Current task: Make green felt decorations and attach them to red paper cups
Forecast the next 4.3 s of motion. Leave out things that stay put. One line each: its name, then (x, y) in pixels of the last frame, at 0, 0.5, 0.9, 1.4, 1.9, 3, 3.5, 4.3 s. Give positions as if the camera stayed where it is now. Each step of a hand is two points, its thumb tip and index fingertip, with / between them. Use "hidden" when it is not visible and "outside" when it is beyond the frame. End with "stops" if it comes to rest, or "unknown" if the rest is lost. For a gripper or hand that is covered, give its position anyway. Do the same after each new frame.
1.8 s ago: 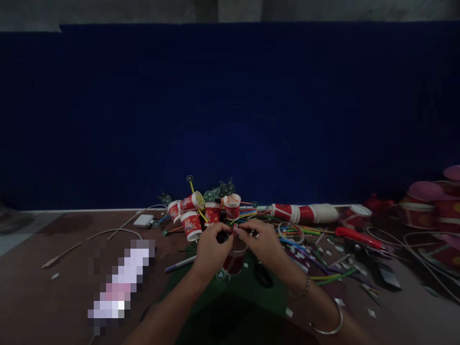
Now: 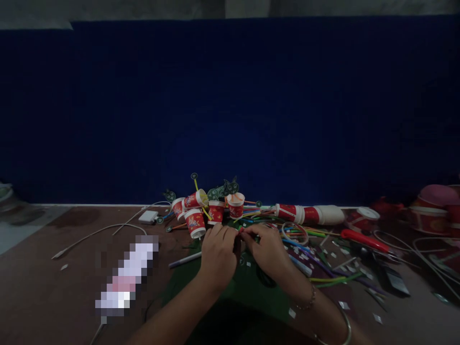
red paper cup with a stem: (238, 253) (239, 252) (239, 251) (238, 254) (235, 254) (242, 275) (243, 282) (246, 270)
small round green felt decoration: (230, 237) (232, 239) (234, 241) (230, 235) (235, 231) (246, 236) (246, 238) (240, 230)
left hand: (237, 236)/(238, 241) (237, 241)/(241, 249) (237, 237)/(240, 238) (239, 233)/(235, 221) (233, 239)/(237, 218) (240, 250)/(243, 239) (245, 256)/(248, 244) (249, 239)/(247, 237)
right hand: (243, 232)/(241, 238) (246, 237)/(241, 242) (249, 235)/(246, 239) (260, 219)/(260, 224) (241, 236)/(242, 239) (249, 231)/(241, 230) (248, 234)/(240, 233) (248, 231)/(248, 233)

